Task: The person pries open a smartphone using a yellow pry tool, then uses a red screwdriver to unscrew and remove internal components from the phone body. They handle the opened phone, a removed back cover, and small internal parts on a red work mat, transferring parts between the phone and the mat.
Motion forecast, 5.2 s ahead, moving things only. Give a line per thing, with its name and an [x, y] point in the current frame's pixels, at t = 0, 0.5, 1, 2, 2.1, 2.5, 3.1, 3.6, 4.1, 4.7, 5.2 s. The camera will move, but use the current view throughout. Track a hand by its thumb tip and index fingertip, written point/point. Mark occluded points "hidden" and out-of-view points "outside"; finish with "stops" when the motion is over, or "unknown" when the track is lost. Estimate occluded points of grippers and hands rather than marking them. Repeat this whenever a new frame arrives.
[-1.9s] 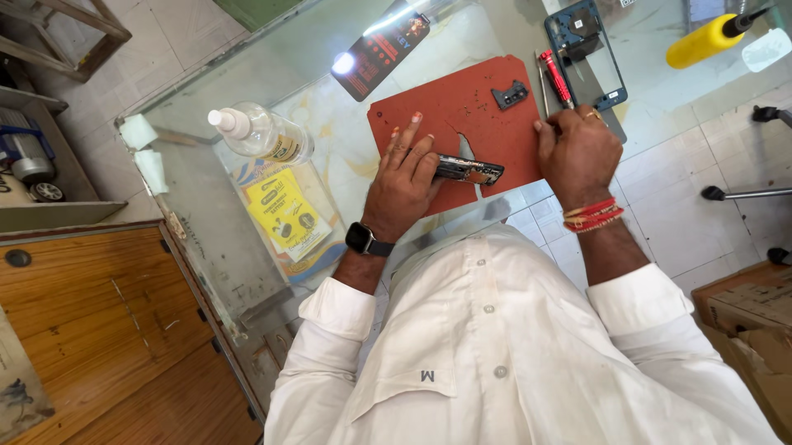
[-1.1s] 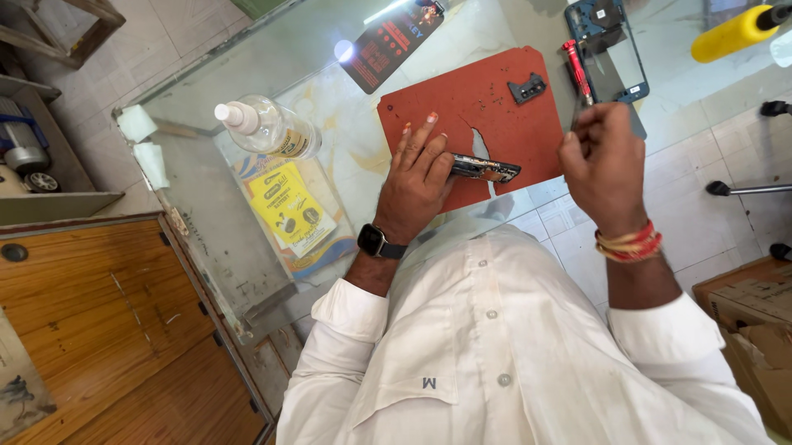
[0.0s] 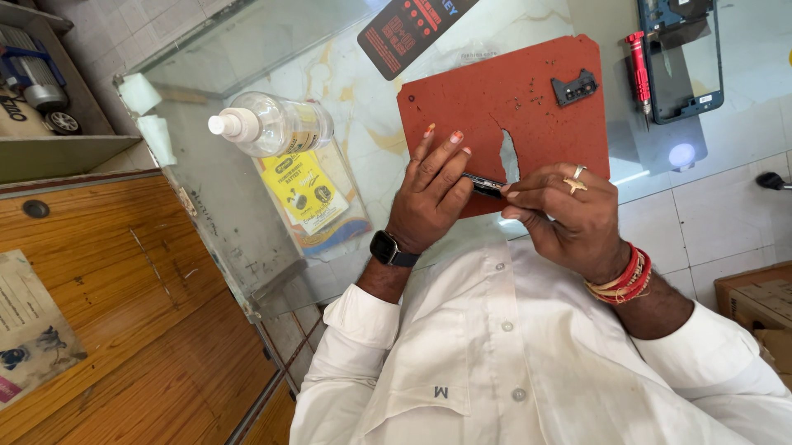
opened smartphone body: [488, 187] [487, 200] [493, 204] [487, 202] [487, 201] [481, 205] [475, 208] [480, 207] [490, 204] [471, 208] [469, 206]
thin metal pry tool: [544, 213] [535, 238] [541, 245] [529, 220] [529, 217] [519, 217] [514, 219] [520, 216] [535, 227] [520, 233] [515, 229]
left hand: [468, 178]/[463, 182] [472, 195]/[467, 198] [478, 199]/[471, 201] [475, 199]/[470, 202] [474, 200]/[471, 201] [469, 203]/[464, 205] [465, 205]/[459, 211] [470, 202]/[459, 217] [472, 197]/[464, 209] [468, 209]/[439, 185] [467, 208]/[428, 170]
right hand: [501, 210]/[515, 200] [496, 231]/[509, 221] [495, 233]/[513, 221] [491, 209]/[505, 210] [491, 207]/[505, 208] [485, 207]/[499, 208] [478, 210]/[492, 210] [485, 208]/[499, 208] [505, 211]/[519, 215] [487, 226]/[503, 222] [490, 220]/[506, 220]

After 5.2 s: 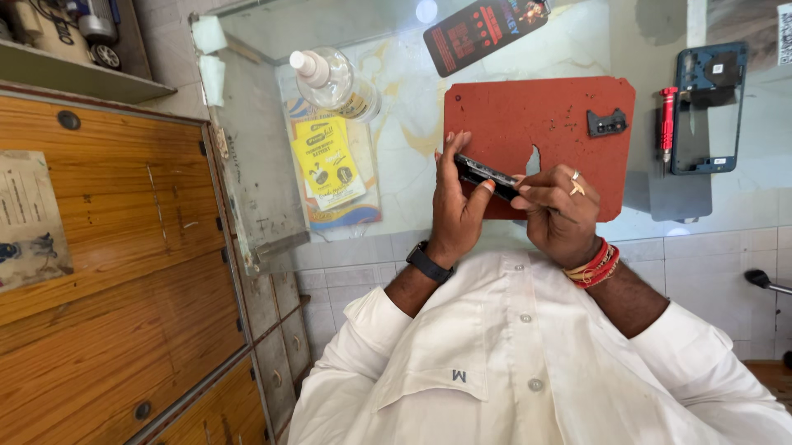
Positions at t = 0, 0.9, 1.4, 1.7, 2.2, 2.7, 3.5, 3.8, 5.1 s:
opened smartphone body: [490, 178] [491, 182] [491, 182] [494, 179] [516, 156] [525, 147] [526, 148] [531, 150] [513, 113]
thin metal pry tool: [537, 198] [543, 197] [546, 197] [548, 192] [585, 159] [605, 128] [607, 120] [612, 112] [610, 133]
black phone battery: hidden [486, 194] [486, 193] [490, 191] [508, 175] [513, 165] [506, 177] [503, 180] [540, 153]
left hand: [487, 180]/[458, 133] [481, 195]/[457, 138] [480, 197]/[457, 137] [482, 195]/[458, 133] [497, 173]/[467, 114] [502, 164]/[470, 100] [494, 185]/[472, 103] [496, 192]/[474, 104] [501, 131]/[482, 130]
right hand: [511, 189]/[528, 191] [513, 191]/[531, 191] [514, 191]/[534, 192] [520, 186]/[538, 186] [567, 150]/[573, 150] [586, 123]/[586, 125] [591, 116]/[594, 118] [597, 107]/[596, 111] [577, 146]/[573, 136]

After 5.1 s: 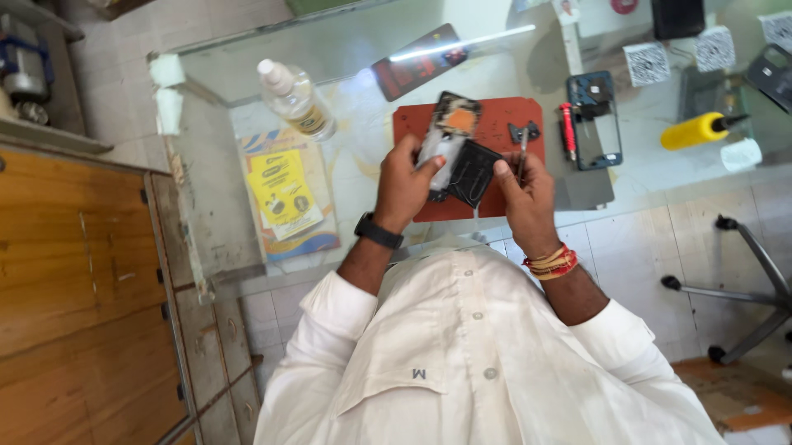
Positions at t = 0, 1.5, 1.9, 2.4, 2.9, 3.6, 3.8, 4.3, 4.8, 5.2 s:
opened smartphone body: [447, 142] [405, 150] [409, 153] [418, 148] [410, 144] [411, 139] [424, 140] [448, 164] [446, 149] [444, 141]
thin metal pry tool: [523, 151] [625, 124] [625, 122] [626, 127] [625, 124] [630, 121] [635, 130] stops
black phone battery: [473, 173] [440, 162] [444, 167] [452, 165] [444, 160] [448, 154] [462, 155] [492, 173] [498, 158] [504, 157]
left hand: [439, 158]/[423, 158] [404, 163]/[394, 164] [408, 163]/[399, 165] [416, 162]/[407, 165] [407, 157]/[397, 158] [410, 150]/[398, 151] [423, 153]/[415, 145] [461, 169]/[471, 140] [455, 150]/[468, 125] [452, 143]/[466, 115]
right hand: [501, 165]/[497, 157] [637, 140]/[632, 126] [635, 130]/[634, 125] [639, 126]/[642, 120] [644, 120]/[647, 120] [637, 124]/[645, 122] [509, 155]/[540, 134] [486, 172]/[490, 162] [490, 152]/[509, 162] [498, 150]/[513, 159]

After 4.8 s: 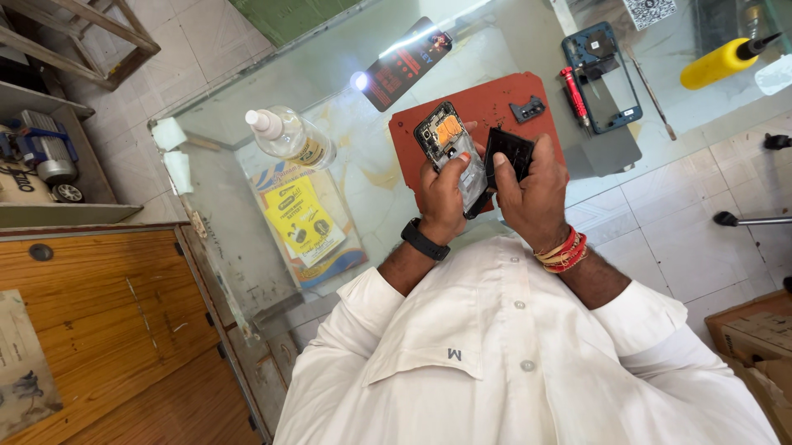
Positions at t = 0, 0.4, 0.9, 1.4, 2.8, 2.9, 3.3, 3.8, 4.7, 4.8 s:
opened smartphone body: [454, 158] [450, 150] [433, 147] [422, 164] [437, 150] [443, 153] [450, 159] [433, 157] [428, 149] [429, 148]
black phone battery: [509, 158] [515, 157] [561, 152] [546, 178] [541, 148] stops
left hand: [463, 157]/[471, 129] [459, 151]/[467, 120] [442, 141]/[448, 116] [423, 145]/[426, 131] [394, 145]/[424, 124] [391, 144]/[443, 119] [394, 136]/[465, 118] [378, 138]/[445, 120] [374, 129]/[438, 115] [377, 131]/[441, 113]
right hand: [499, 153]/[522, 159] [507, 150]/[524, 155] [566, 147]/[566, 137] [553, 167]/[548, 170] [485, 170]/[495, 144] [464, 175]/[477, 149] [473, 174]/[485, 172] [444, 173]/[468, 158] [450, 154]/[456, 150] [448, 152]/[452, 148]

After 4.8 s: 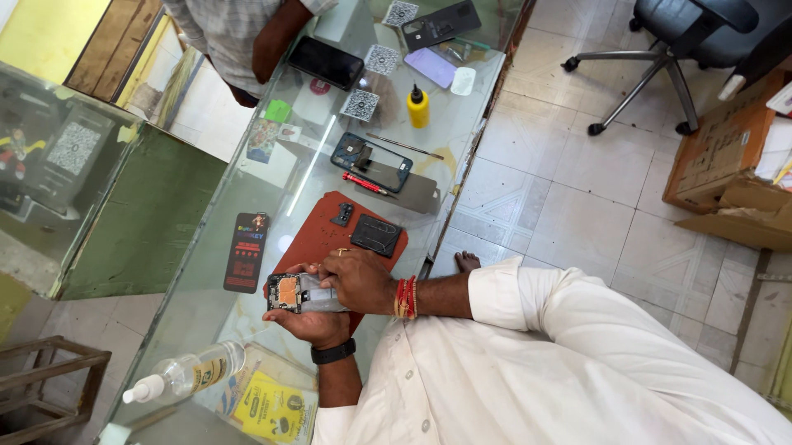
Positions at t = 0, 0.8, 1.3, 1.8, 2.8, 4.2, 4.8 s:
opened smartphone body: [307, 293] [308, 288] [311, 278] [305, 284] [310, 281] [310, 308] [308, 311]
clear plastic film: hidden hidden hidden hidden [336, 312] [447, 127] [512, 75]
left hand: [257, 316]/[298, 264] [266, 312]/[292, 263] [274, 298]/[307, 254] [247, 290]/[302, 253] [253, 292]/[310, 253] [249, 320]/[297, 278] [249, 325]/[295, 285]
right hand: [325, 282]/[325, 277] [312, 292]/[303, 278] [327, 291]/[324, 293] [329, 307]/[319, 303] [364, 313]/[358, 325] [446, 110]/[446, 108] [509, 64]/[507, 66]

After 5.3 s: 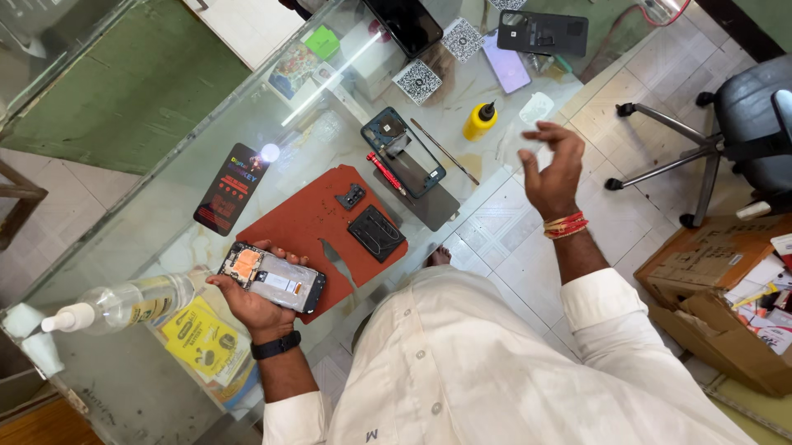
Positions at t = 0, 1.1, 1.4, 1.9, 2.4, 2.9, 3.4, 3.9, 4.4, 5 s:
opened smartphone body: [273, 277] [285, 270] [288, 268] [309, 269] [320, 264] [324, 263] [325, 267] [320, 261] [305, 259] [296, 262]
left hand: [205, 281]/[265, 246] [216, 269]/[275, 225] [222, 260]/[283, 224] [249, 244]/[314, 226] [268, 233]/[320, 224] [274, 232]/[318, 226] [276, 229]/[323, 230] [268, 228]/[316, 221] [242, 237]/[300, 216] [283, 234]/[267, 230]
right hand: [518, 146]/[542, 132] [477, 93]/[476, 82] [419, 182]/[415, 185] [335, 270]/[326, 264] [314, 254]/[305, 254] [313, 251]/[302, 248] [313, 242]/[305, 238] [313, 263]/[305, 264] [299, 282]/[290, 269] [406, 214]/[407, 221]

